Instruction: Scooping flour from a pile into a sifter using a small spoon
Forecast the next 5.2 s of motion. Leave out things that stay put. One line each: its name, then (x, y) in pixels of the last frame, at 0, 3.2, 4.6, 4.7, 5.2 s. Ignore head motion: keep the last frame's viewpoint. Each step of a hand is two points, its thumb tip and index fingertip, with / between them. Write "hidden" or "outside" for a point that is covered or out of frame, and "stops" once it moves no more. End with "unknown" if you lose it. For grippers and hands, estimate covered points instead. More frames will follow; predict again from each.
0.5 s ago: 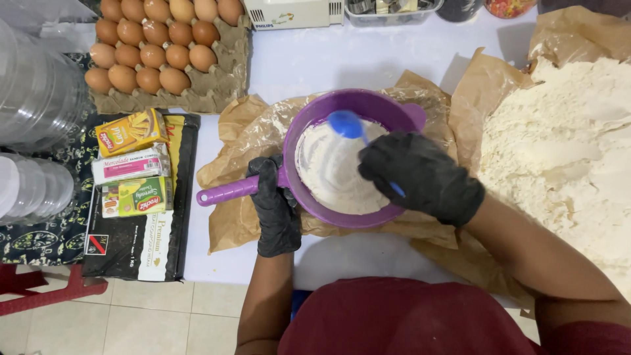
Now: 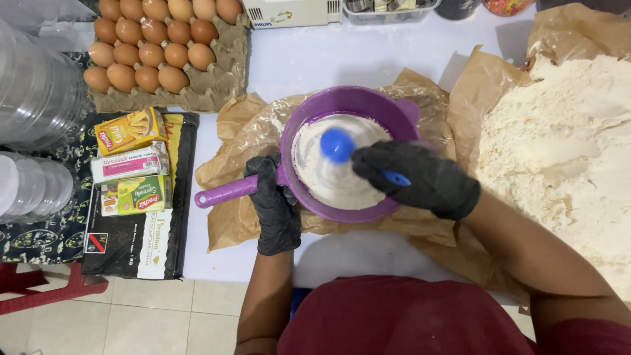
small blue plastic spoon: (359, 158) hidden (372, 155) (374, 155) (430, 116)
left hand: (266, 165)/(267, 170) (265, 155)/(263, 159) (278, 157)/(276, 164) (277, 156)/(275, 163) (264, 155)/(268, 164)
right hand: (361, 178)/(355, 159) outside (386, 208)/(379, 184) (389, 210)/(378, 189) (441, 179)/(429, 161)

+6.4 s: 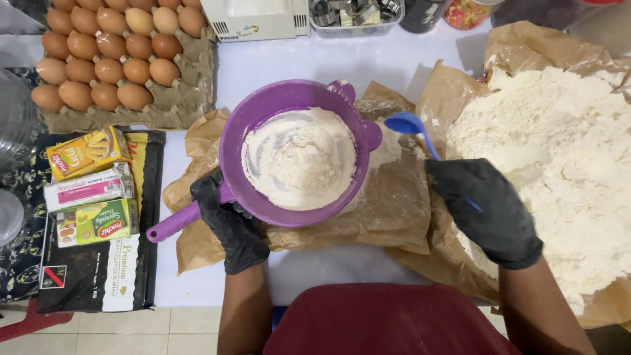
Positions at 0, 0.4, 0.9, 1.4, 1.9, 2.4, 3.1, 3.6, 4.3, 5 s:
purple sifter on purple jug: (294, 154) (306, 150) (291, 147) (291, 148) (292, 149) (293, 152) (333, 165) (327, 162) (333, 168) (331, 169)
small blue plastic spoon: (429, 146) (437, 132) (402, 141) (417, 159) (501, 134) (502, 126) (363, 143) (359, 162) (351, 134) (363, 183)
left hand: (200, 184)/(220, 197) (207, 174)/(228, 184) (201, 178)/(221, 190) (199, 184)/(218, 192) (202, 183)/(219, 197) (207, 182)/(226, 204) (241, 175)/(249, 181) (242, 176)/(244, 182) (250, 177)/(252, 184) (247, 181)/(252, 184)
right hand: (445, 188)/(431, 167) (432, 179)/(427, 160) (419, 169)/(404, 151) (448, 148)/(434, 148) (551, 138)/(534, 137) (514, 164)/(508, 145) (385, 185)/(382, 160) (392, 217)/(381, 198) (376, 180)/(363, 164) (411, 215)/(376, 201)

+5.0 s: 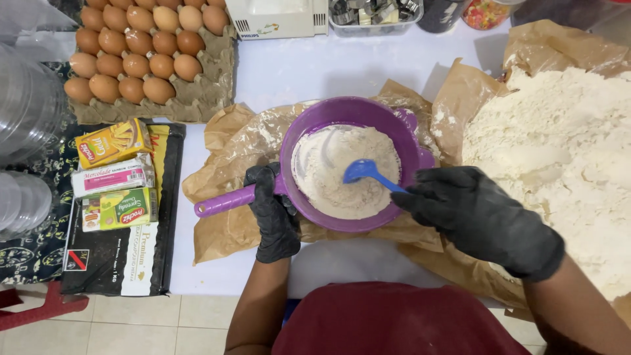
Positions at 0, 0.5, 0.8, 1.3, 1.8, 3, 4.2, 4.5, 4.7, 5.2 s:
small blue plastic spoon: (381, 178) (355, 143) (374, 172) (378, 154) (375, 151) (362, 154) (351, 161) (386, 171) (377, 171) (367, 136)
right hand: (428, 212)/(394, 196) (385, 182)/(362, 162) (414, 209)/(385, 192) (416, 191)/(388, 172) (396, 200)/(390, 185) (384, 204)/(369, 182) (386, 210)/(362, 186) (454, 222)/(416, 188) (430, 220)/(392, 194) (420, 185)/(375, 163)

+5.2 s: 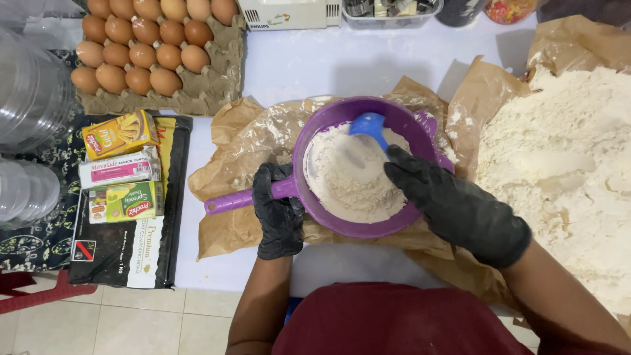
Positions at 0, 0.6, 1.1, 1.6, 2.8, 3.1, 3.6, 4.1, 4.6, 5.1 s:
small blue plastic spoon: (380, 138) (396, 199) (363, 159) (337, 162) (353, 177) (393, 181) (352, 169) (401, 164) (364, 184) (404, 158)
left hand: (265, 172)/(276, 178) (266, 171)/(278, 174) (286, 182)/(274, 170) (296, 183)/(273, 167) (264, 172)/(278, 177) (260, 173)/(279, 177) stops
right hand: (433, 191)/(387, 167) (440, 253)/(413, 228) (395, 218)/(370, 192) (370, 212)/(347, 190) (424, 218)/(370, 209) (467, 227)/(413, 204) (398, 231)/(363, 206) (469, 221)/(415, 198) (432, 228)/(378, 218) (477, 213)/(418, 187)

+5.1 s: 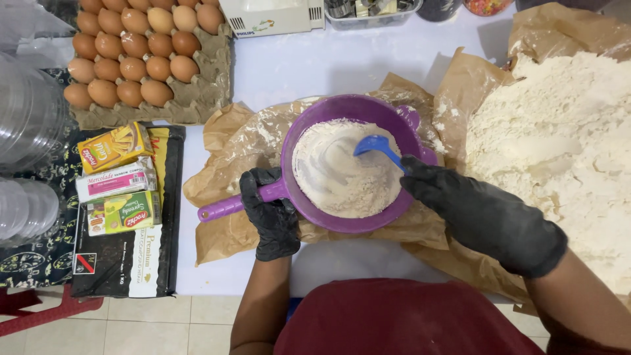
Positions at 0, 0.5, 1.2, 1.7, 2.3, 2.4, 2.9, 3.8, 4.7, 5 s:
small blue plastic spoon: (390, 154) (354, 185) (347, 166) (404, 154) (351, 187) (372, 193) (391, 138) (371, 135) (365, 179) (400, 136)
right hand: (466, 203)/(405, 180) (425, 226)/(380, 210) (405, 198)/(365, 191) (503, 197)/(422, 173) (437, 206)/(379, 201) (466, 222)/(398, 205) (471, 182)/(412, 165) (392, 176)/(375, 134) (364, 184)/(364, 193) (410, 165)/(401, 149)

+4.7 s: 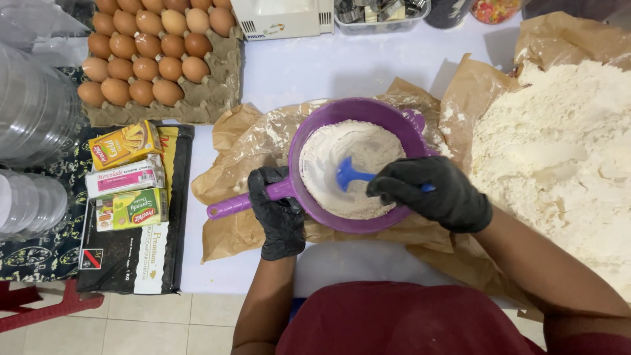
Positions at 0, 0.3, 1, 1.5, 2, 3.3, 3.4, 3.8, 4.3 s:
small blue plastic spoon: (373, 177) (408, 135) (381, 182) (372, 187) (386, 152) (383, 160) (383, 181) (388, 164) (380, 171)
left hand: (252, 175)/(271, 179) (253, 174)/(270, 178) (261, 178)/(279, 178) (260, 179)/(280, 179) (262, 179)/(273, 174) (265, 182)/(264, 165) stops
right hand: (371, 182)/(372, 191) (418, 164)/(408, 148) (369, 229)/(370, 219) (371, 150)/(354, 168) (415, 112)/(402, 116) (383, 171)/(382, 160) (389, 196)/(382, 184) (395, 177)/(389, 166) (384, 192)/(376, 177)

